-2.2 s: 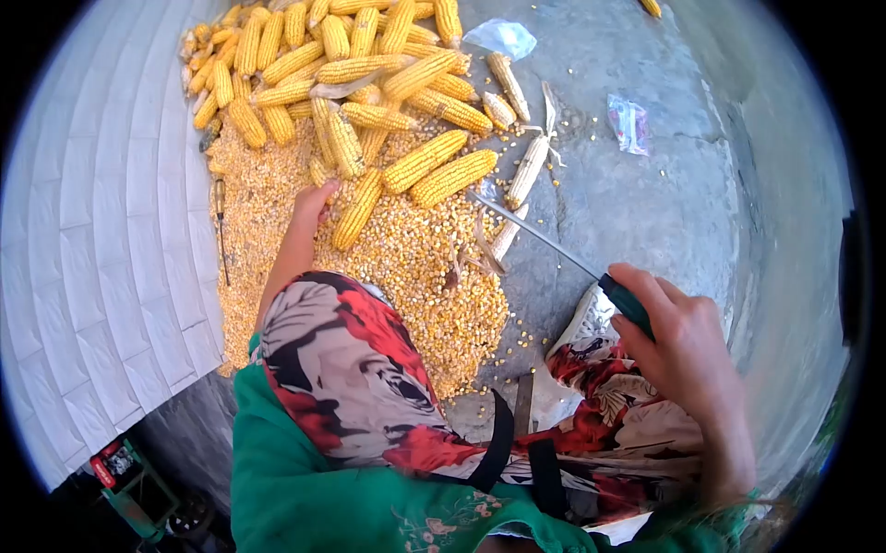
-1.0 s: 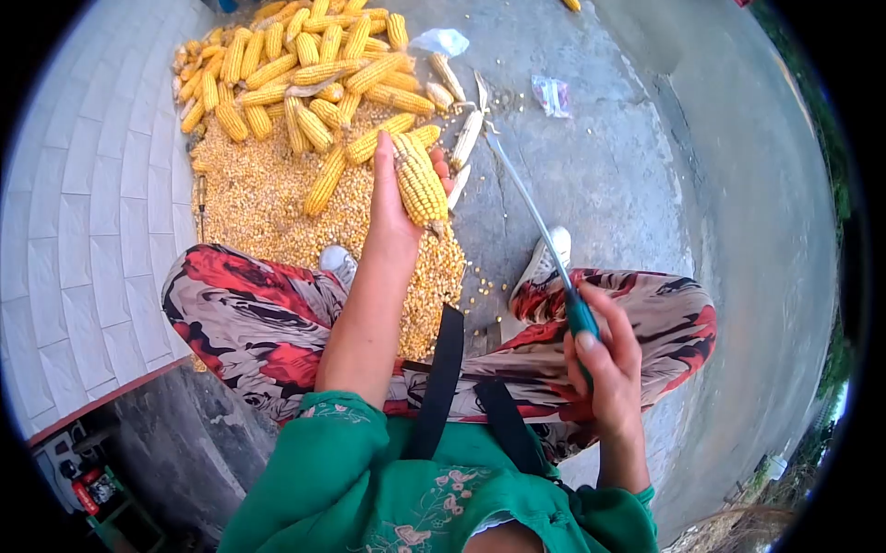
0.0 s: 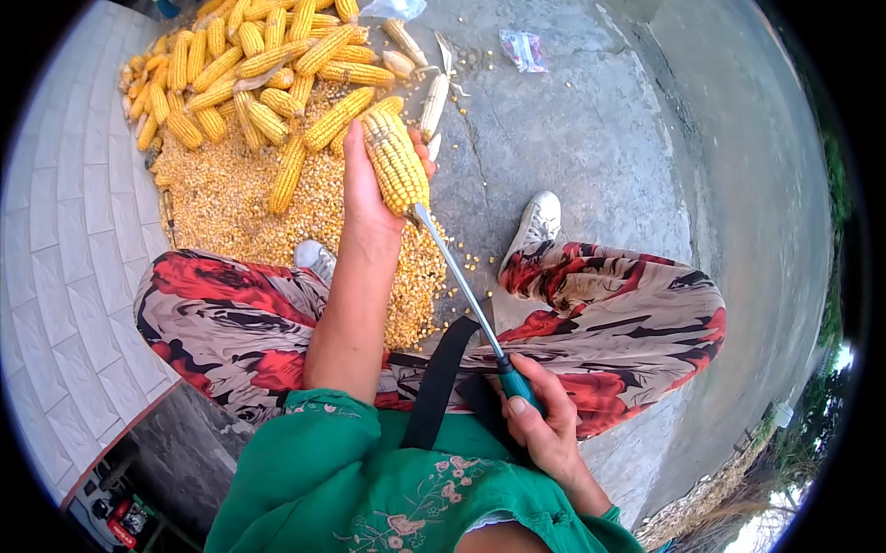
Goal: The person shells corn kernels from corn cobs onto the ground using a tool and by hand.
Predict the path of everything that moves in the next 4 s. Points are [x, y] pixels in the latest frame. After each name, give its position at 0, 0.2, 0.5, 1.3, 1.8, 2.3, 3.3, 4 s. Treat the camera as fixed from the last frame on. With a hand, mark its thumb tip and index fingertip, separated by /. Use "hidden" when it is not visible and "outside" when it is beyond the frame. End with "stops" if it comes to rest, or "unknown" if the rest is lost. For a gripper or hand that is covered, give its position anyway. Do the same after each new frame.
green-handled screwdriver: [491, 340] [489, 338] [485, 337] [439, 295] [409, 243] [389, 182] [560, 88] [565, 73]
yellow corn cob: [396, 163] [399, 163] [401, 166] [363, 178] [362, 194] [379, 200] [411, 212] [487, 209]
left hand: [349, 124]/[400, 122] [353, 123]/[404, 125] [355, 125]/[405, 129] [325, 139]/[362, 143] [325, 163]/[358, 163] [324, 180]/[343, 181] [423, 185]/[416, 174] [371, 142]/[359, 118]
right hand: [511, 403]/[515, 360] [510, 401]/[512, 357] [503, 397]/[504, 355] [478, 340]/[461, 304] [425, 254]/[415, 238] [389, 193]/[389, 182] [595, 113]/[565, 104] [607, 104]/[572, 95]

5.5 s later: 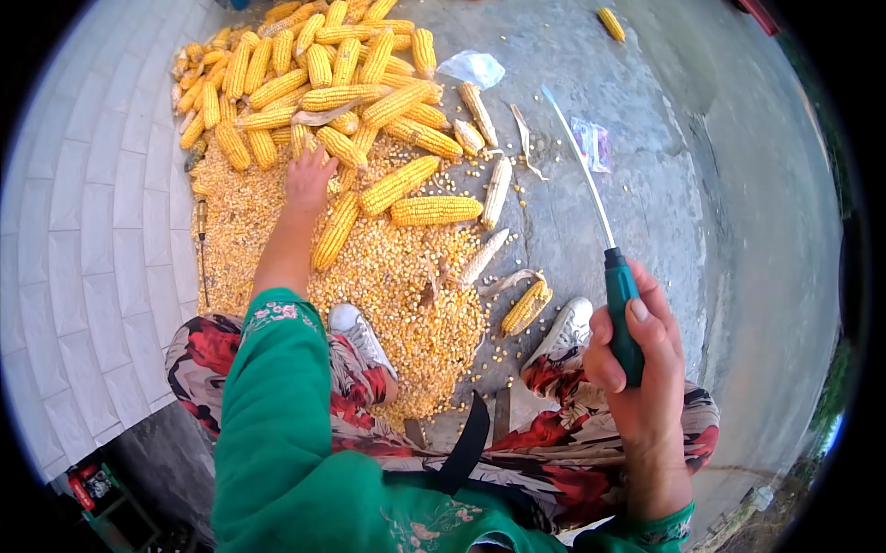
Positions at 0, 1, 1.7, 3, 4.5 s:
green-handled screwdriver: [611, 246] [569, 356] [524, 445] [522, 431] [473, 397]
yellow corn cob: [323, 169] [433, 189] [445, 218] [437, 220] [409, 230]
left hand: [317, 188]/[332, 164] [387, 149]/[443, 151] [408, 177]/[454, 176] [397, 182]/[440, 183] [381, 195]/[415, 201]
right hand: [639, 305]/[619, 266] [583, 418]/[587, 358] [534, 498]/[541, 456] [535, 478]/[538, 435] [492, 437]/[488, 402]

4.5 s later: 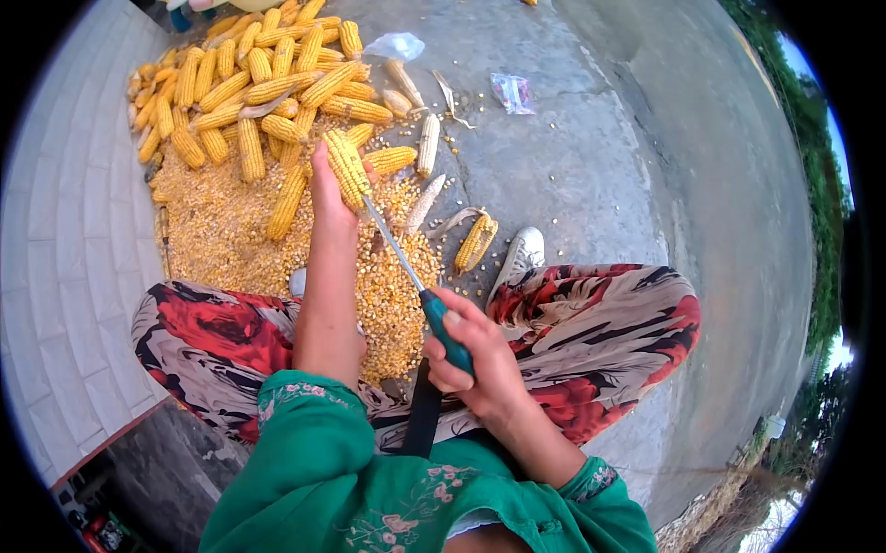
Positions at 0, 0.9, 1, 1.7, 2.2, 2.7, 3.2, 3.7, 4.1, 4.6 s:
green-handled screwdriver: [419, 286] [381, 269] [385, 265] [395, 254] [395, 256] [470, 197] [452, 211] [437, 231] [430, 232] [436, 241]
yellow corn cob: [346, 170] [329, 168] [330, 167] [344, 191] [341, 203] [387, 201] [378, 163] [337, 156] [371, 182] [391, 179]
left hand: [318, 142]/[347, 144] [298, 138]/[330, 143] [300, 139]/[332, 144] [334, 155]/[355, 167] [328, 173]/[347, 184] [365, 161]/[408, 180] [359, 113]/[389, 114] [310, 110]/[332, 104] [360, 133]/[370, 139] [378, 123]/[395, 136]
right hand: [447, 322]/[437, 295] [406, 300]/[396, 273] [416, 295]/[396, 272] [405, 281]/[400, 260] [402, 273]/[395, 252] [467, 226]/[468, 205] [438, 243]/[443, 227] [422, 251]/[428, 246] [418, 255]/[427, 242] [425, 258]/[444, 241]

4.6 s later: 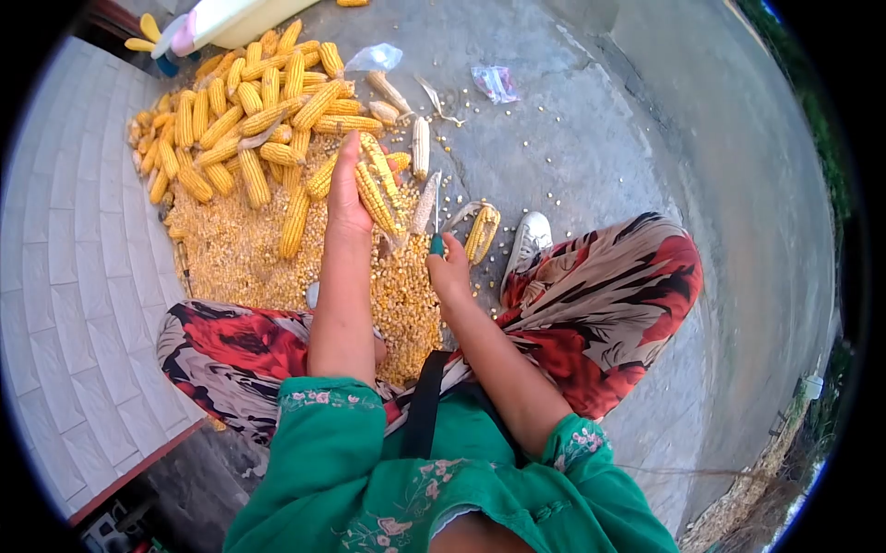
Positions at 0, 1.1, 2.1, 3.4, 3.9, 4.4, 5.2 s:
yellow corn cob: [377, 184] [380, 113] [426, 96] [410, 74] [406, 71] [399, 63] [413, 86]
left hand: [354, 134]/[374, 143] [384, 122]/[387, 94] [421, 50]/[413, 64] [371, 16]/[383, 40] [370, 17]/[381, 38] [350, 5]/[364, 32] [389, 28]/[390, 50]
right hand: [427, 255]/[446, 237] [415, 98]/[418, 112] [445, 66]/[433, 116] [448, 55]/[426, 84] [422, 85]/[430, 80] [461, 56]/[429, 67] [418, 93]/[428, 103]

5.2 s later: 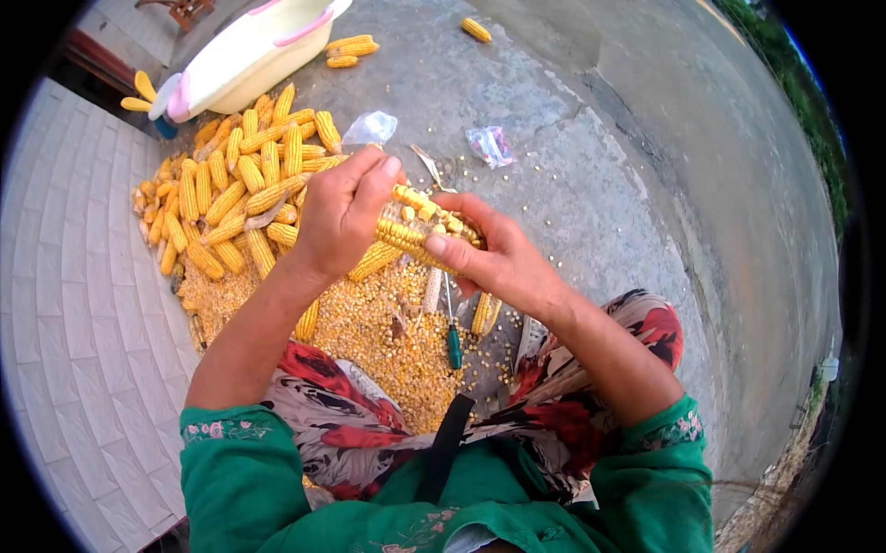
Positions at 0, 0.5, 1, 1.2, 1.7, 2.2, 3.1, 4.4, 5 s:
yellow corn cob: [419, 227] [420, 243] [419, 252] [412, 245] [411, 252] [414, 238] [411, 232] [420, 240] [422, 238]
left hand: [389, 165]/[392, 182] [400, 178]/[396, 192] [415, 208]/[411, 208] [409, 258]/[416, 213] [416, 212]/[416, 211] [375, 205]/[407, 194] [353, 188]/[402, 175] [404, 212]/[418, 197] [382, 191]/[418, 185]
right hand: [426, 246]/[434, 232] [428, 234]/[431, 232] [432, 224]/[426, 233] [433, 224]/[427, 232] [430, 228]/[430, 232] [438, 222]/[438, 226] [438, 220]/[435, 217] [433, 216]/[430, 237] [449, 203]/[430, 234]

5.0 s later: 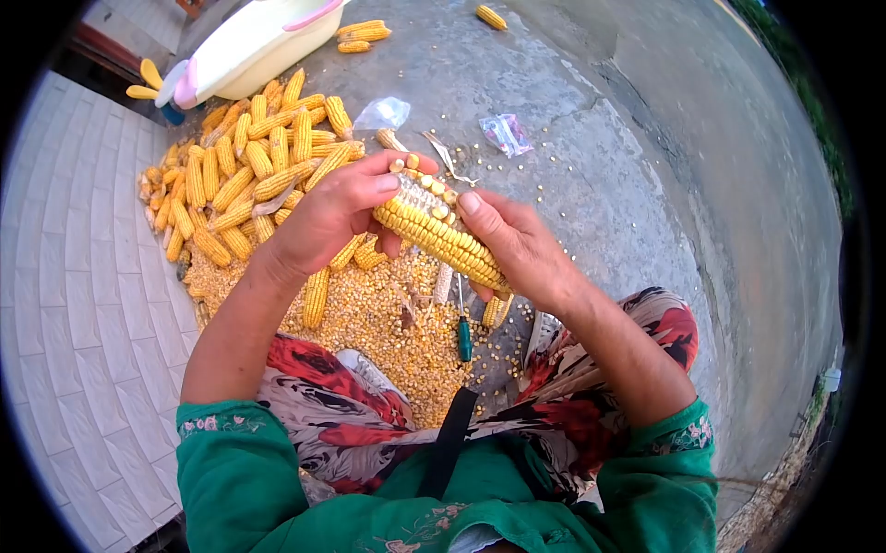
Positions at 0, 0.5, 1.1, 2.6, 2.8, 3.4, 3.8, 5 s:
yellow corn cob: [438, 228] [427, 228] [430, 236] [438, 238] [436, 236] [430, 218] [428, 211] [446, 208]
left hand: [395, 177]/[434, 171] [415, 168]/[426, 197] [431, 223]/[431, 198] [400, 178]/[436, 187] [410, 177]/[436, 190] [403, 182]/[415, 172] [398, 176]/[407, 166] [396, 178]/[408, 168]
right hand: [467, 192]/[445, 224] [422, 243]/[445, 220] [447, 211]/[454, 226] [460, 211]/[460, 212] [457, 210]/[460, 211] [458, 210]/[469, 214] [446, 219]/[461, 211] [490, 185]/[479, 213]

